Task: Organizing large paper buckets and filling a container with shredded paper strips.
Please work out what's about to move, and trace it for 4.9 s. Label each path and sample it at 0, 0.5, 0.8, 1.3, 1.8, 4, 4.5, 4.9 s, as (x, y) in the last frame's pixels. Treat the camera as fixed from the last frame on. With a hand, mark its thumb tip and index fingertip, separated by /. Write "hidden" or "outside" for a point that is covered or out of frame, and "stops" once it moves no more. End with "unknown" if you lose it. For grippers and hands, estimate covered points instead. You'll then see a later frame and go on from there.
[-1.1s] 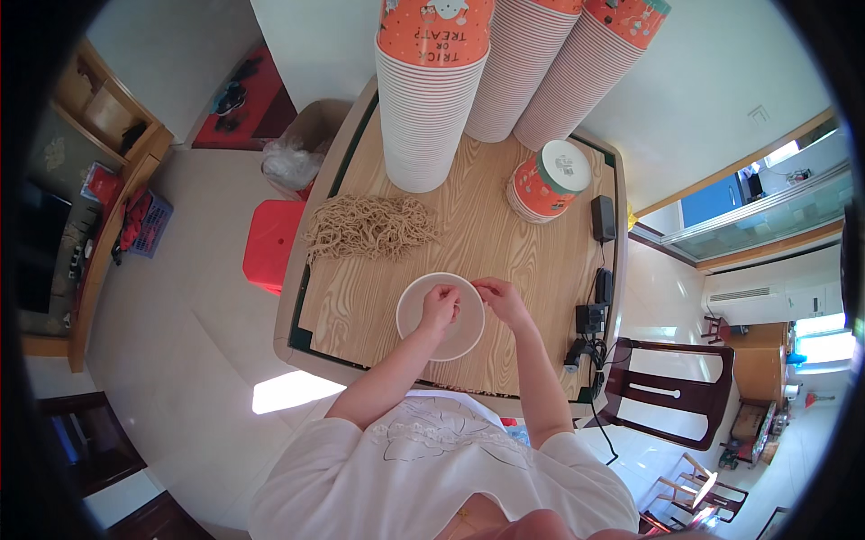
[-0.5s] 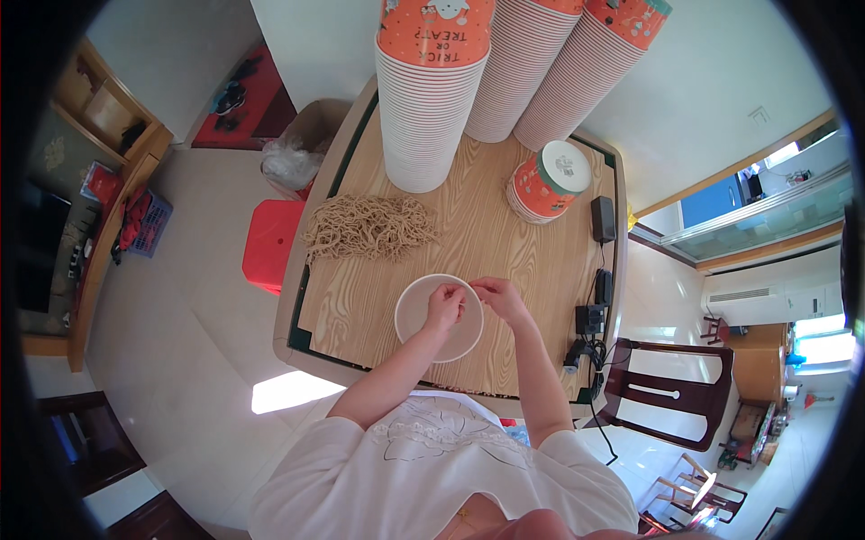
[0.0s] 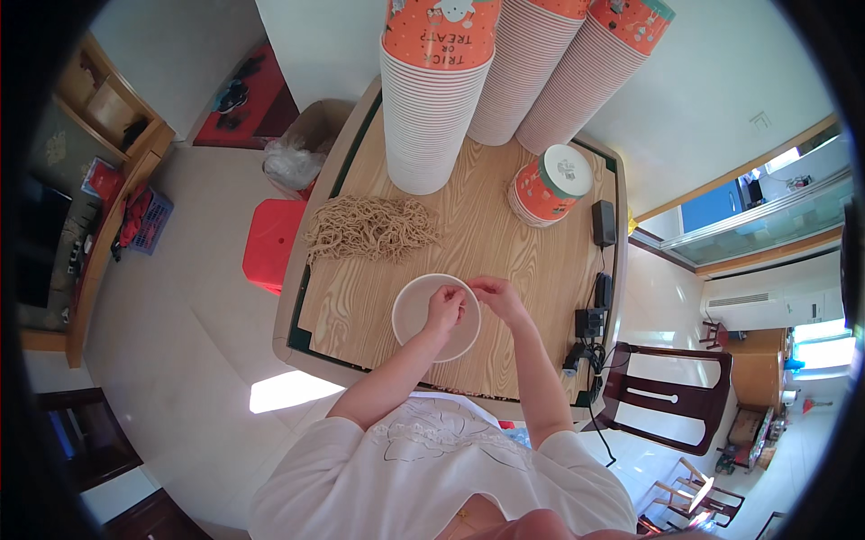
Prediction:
paper bucket with white interior: (437, 319) (437, 317) (448, 355) (470, 358) stops
short tan twine piece: (468, 288) (469, 284) (470, 305) (461, 310) stops
left hand: (463, 291)/(462, 293) (451, 291)/(456, 276) (459, 318)/(456, 313) (458, 327)/(456, 315) (452, 314)/(453, 312) stops
right hand: (473, 291)/(467, 285) (477, 285)/(476, 284) (475, 290)/(476, 289) (471, 302)/(471, 300) (464, 311)/(462, 310) stops

